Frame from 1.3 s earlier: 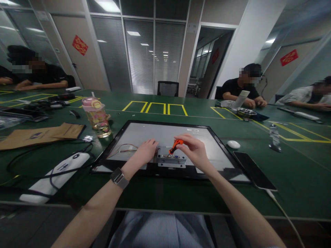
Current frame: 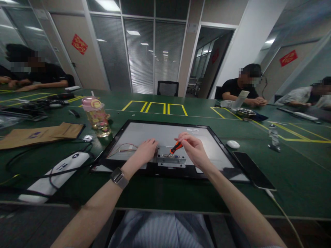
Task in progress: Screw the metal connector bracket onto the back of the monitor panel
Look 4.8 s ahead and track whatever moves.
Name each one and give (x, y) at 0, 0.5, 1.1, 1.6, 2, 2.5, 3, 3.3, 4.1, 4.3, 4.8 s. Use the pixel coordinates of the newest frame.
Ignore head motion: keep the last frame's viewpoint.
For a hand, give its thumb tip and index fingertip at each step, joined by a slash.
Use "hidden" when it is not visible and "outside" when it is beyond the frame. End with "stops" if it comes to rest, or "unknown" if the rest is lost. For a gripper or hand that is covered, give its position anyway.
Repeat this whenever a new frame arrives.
right hand: (182, 142)/(179, 143) (182, 140)/(177, 136) (181, 141)/(173, 140) (181, 142)/(174, 136) (179, 143)/(175, 136) (178, 144)/(174, 140) (178, 142)/(175, 137) (178, 145)/(173, 139) (181, 142)/(175, 133) (180, 141)/(177, 135) (178, 142)/(177, 142)

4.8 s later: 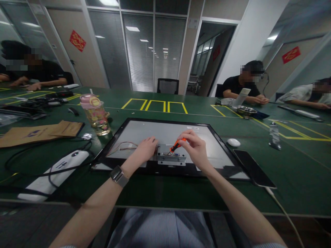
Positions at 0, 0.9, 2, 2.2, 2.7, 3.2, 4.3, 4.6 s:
right hand: (179, 141)/(177, 140) (179, 142)/(175, 139) (179, 142)/(174, 134) (180, 142)/(174, 133) (177, 143)/(174, 133) (177, 142)/(175, 136) (180, 140)/(175, 132) (181, 140)/(174, 131)

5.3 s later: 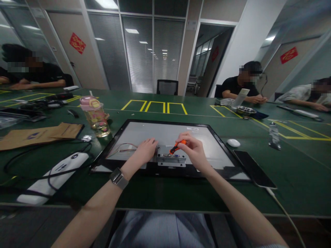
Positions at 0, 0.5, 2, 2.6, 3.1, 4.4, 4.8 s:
right hand: (177, 144)/(176, 142) (180, 141)/(176, 137) (179, 141)/(180, 141) (182, 139)/(176, 135) (183, 138)/(176, 134) (178, 143)/(176, 139) (183, 139)/(176, 135)

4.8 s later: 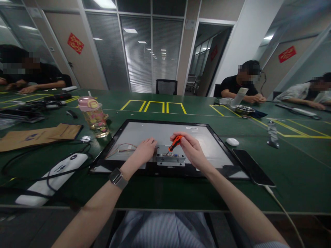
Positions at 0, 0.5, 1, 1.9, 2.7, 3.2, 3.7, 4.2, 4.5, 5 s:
orange and black screwdriver: (173, 145) (174, 144) (173, 144) (173, 144) (186, 142) stops
right hand: (182, 138)/(175, 134) (183, 137)/(175, 134) (181, 139)/(174, 133) (179, 142)/(173, 129) (185, 136)/(188, 127) (185, 136)/(187, 129) stops

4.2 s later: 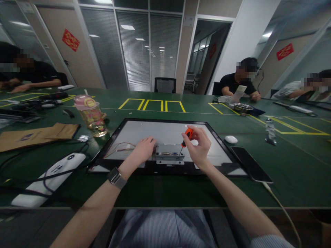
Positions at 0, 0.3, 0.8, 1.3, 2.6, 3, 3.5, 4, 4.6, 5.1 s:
right hand: (185, 134)/(187, 127) (183, 136)/(185, 129) (184, 135)/(186, 128) (184, 137)/(183, 130) (185, 133)/(183, 131) (190, 130)/(185, 131) (191, 132)/(184, 126) (189, 130)/(183, 127) (189, 131)/(186, 134) (188, 133)/(184, 133)

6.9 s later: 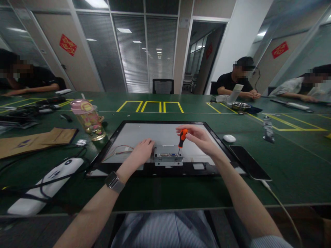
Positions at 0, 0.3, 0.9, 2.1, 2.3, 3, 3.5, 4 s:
right hand: (185, 136)/(180, 130) (186, 136)/(181, 126) (184, 138)/(179, 130) (187, 132)/(181, 124) (183, 135)/(178, 127) (182, 135)/(179, 128) (182, 135)/(179, 130) (182, 134)/(182, 123)

